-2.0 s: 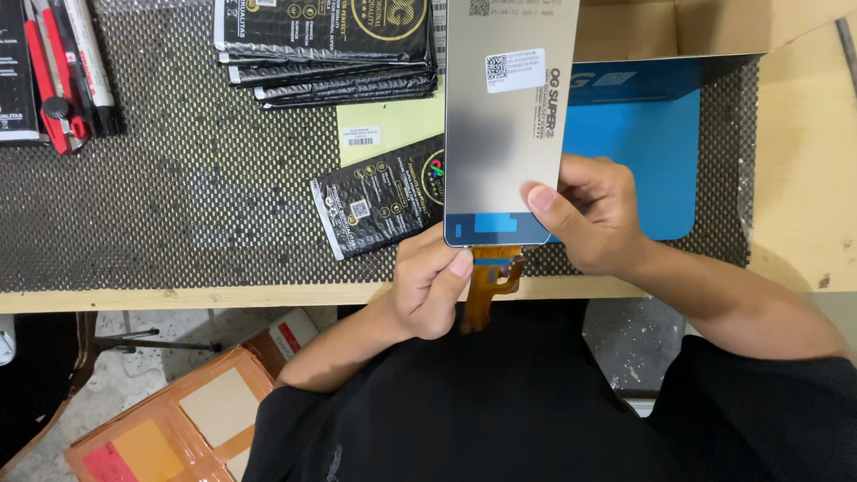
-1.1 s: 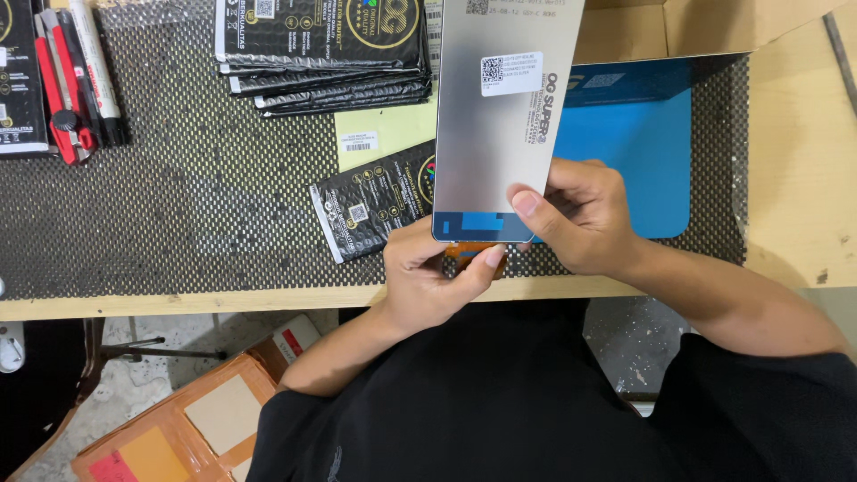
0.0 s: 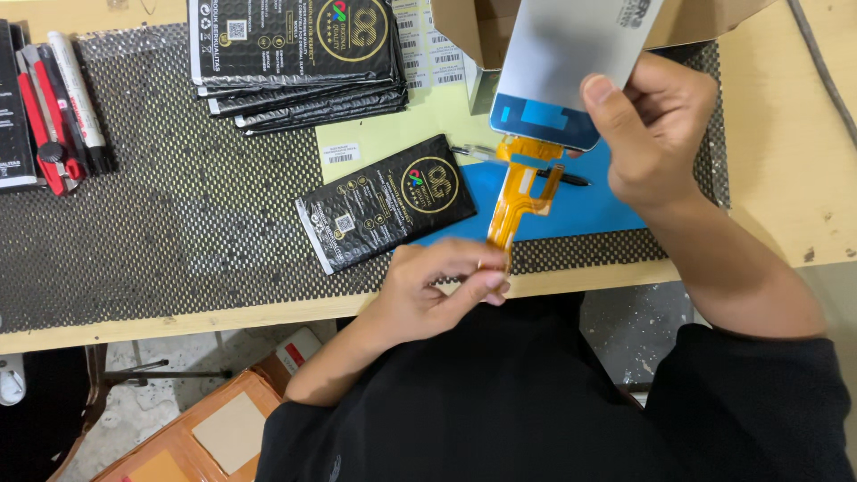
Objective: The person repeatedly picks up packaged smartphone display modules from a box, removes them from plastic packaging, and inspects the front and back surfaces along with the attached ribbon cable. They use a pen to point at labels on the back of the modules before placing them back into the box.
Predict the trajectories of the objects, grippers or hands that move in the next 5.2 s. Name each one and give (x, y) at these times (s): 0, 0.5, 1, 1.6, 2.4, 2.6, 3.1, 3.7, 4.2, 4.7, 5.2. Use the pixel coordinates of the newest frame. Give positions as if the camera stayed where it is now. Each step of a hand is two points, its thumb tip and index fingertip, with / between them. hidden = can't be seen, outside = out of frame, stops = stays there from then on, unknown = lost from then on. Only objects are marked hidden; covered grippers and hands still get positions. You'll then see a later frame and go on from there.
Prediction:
smartphone display module with orange ribbon cable: (573, 47) (545, 68) (535, 72) (532, 75) (576, 53) (577, 57) (530, 55) (488, 84) (478, 101) (487, 103) (485, 109)
left hand: (495, 283)/(503, 259) (511, 371)/(532, 350) (527, 385)/(539, 356) (522, 378)/(533, 351) (506, 369)/(518, 344) (504, 349)/(519, 320) (493, 297)/(502, 292) (412, 291)/(489, 224) (502, 262)/(499, 263) (511, 264)/(510, 284) (507, 257)/(508, 280)
right hand: (594, 79)/(603, 125) (576, 104)/(579, 143) (568, 115)/(570, 155) (563, 116)/(559, 153) (601, 92)/(605, 142) (611, 100)/(604, 143) (545, 97)/(537, 148) (501, 161)/(499, 182) (502, 169)/(516, 204) (521, 165)/(526, 195) (517, 169)/(522, 196)

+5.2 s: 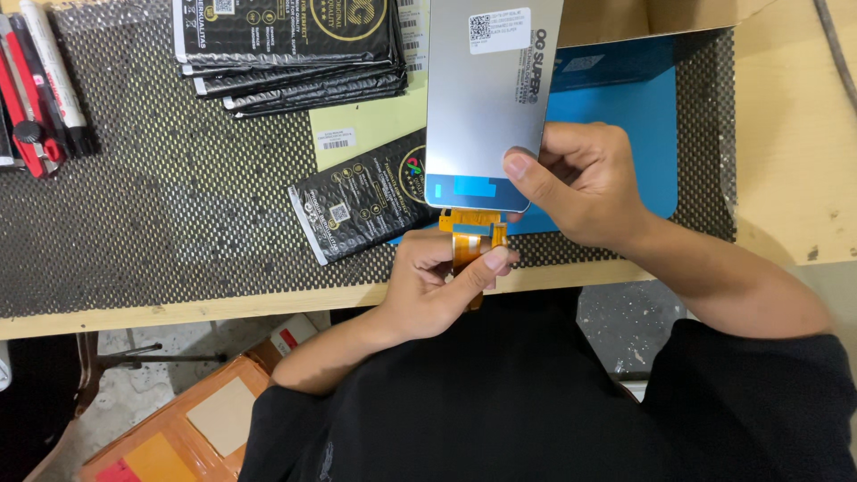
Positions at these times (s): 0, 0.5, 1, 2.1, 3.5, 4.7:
smartphone display module with orange ribbon cable: (490, 91) (513, 93) (511, 73) (433, 242) (490, 128) (480, 99)
clear printed protective film: hidden hidden hidden hidden (490, 128) (586, 241)
left hand: (510, 250)/(510, 274) (517, 260)/(510, 276) (431, 437)/(483, 311) (443, 305)/(423, 277) (466, 244)/(423, 156) (468, 245)/(437, 175)
right hand: (522, 156)/(526, 185) (536, 173)/(525, 184) (531, 152)/(544, 185) (503, 215)/(500, 225) (602, 33)/(624, 22) (707, 195)/(717, 191)

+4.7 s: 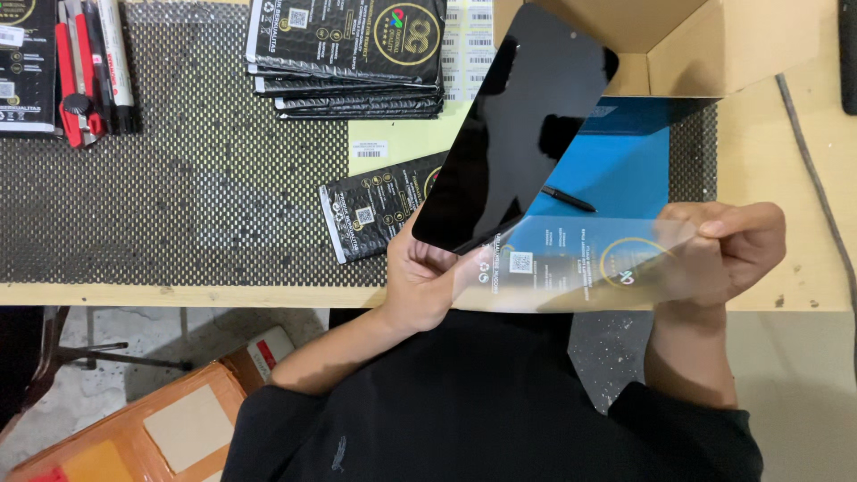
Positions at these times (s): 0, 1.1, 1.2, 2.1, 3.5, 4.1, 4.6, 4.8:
smartphone display module with orange ribbon cable: (513, 130) (508, 160) (508, 161) (495, 156) (519, 245) (498, 244) (494, 233) (487, 236)
clear printed protective film: (589, 265) (541, 277) (541, 279) (525, 281) (524, 215) (504, 233) (497, 214) (488, 218)
left hand: (487, 255)/(465, 191) (463, 260)/(445, 200) (461, 261)/(442, 203) (451, 259)/(432, 219) (437, 225)/(426, 260) (403, 215)/(441, 216) (404, 212)/(401, 251) (396, 208)/(427, 228)
right hand: (697, 232)/(705, 231) (648, 253)/(647, 246) (644, 256)/(645, 247) (615, 261)/(621, 252) (638, 162)/(636, 174) (621, 200)/(619, 206) (619, 170)/(617, 185) (615, 177)/(609, 185)

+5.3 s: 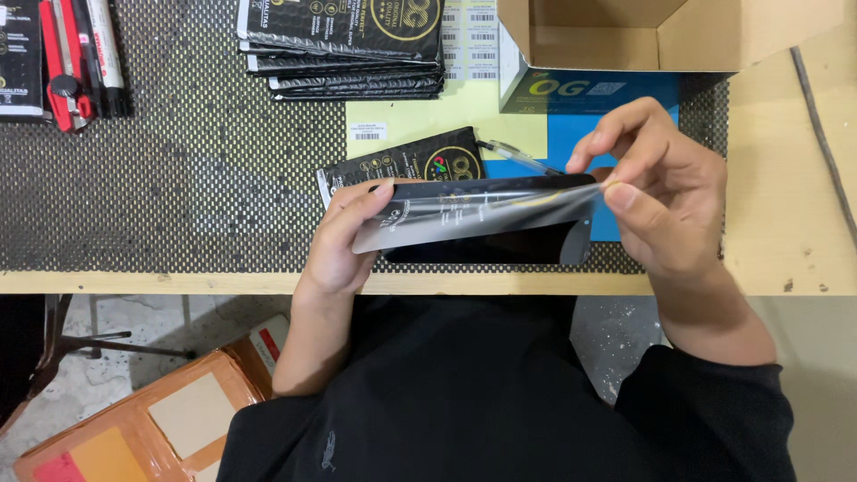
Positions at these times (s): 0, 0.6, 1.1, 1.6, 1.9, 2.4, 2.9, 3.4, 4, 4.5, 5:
smartphone display module with orange ribbon cable: (485, 224) (509, 205) (500, 144) (477, 116) (478, 118) (487, 136) (471, 113) (493, 127) (502, 147) (569, 246) (523, 221)
clear printed protective film: (482, 214) (520, 214) (510, 207) (511, 224) (533, 205) (519, 163) (471, 116) (493, 127) (502, 147) (569, 246) hidden
left hand: (388, 189)/(427, 187) (423, 199)/(462, 190) (421, 229)/(437, 191) (424, 225)/(411, 207) (432, 219)/(418, 156) (442, 224)/(433, 159) (421, 202)/(405, 149) (443, 228)/(430, 179) (435, 225)/(430, 182) (477, 251)/(504, 198) (485, 275)/(512, 230)
right hand: (613, 187)/(612, 189) (642, 184)/(644, 186) (634, 186)/(633, 190) (647, 171)/(644, 166) (651, 157)/(646, 163) (650, 143)/(646, 144) (510, 228)/(512, 219) (529, 181)/(501, 150) (618, 123)/(665, 50) (634, 243)/(625, 225) (577, 194)/(574, 194)

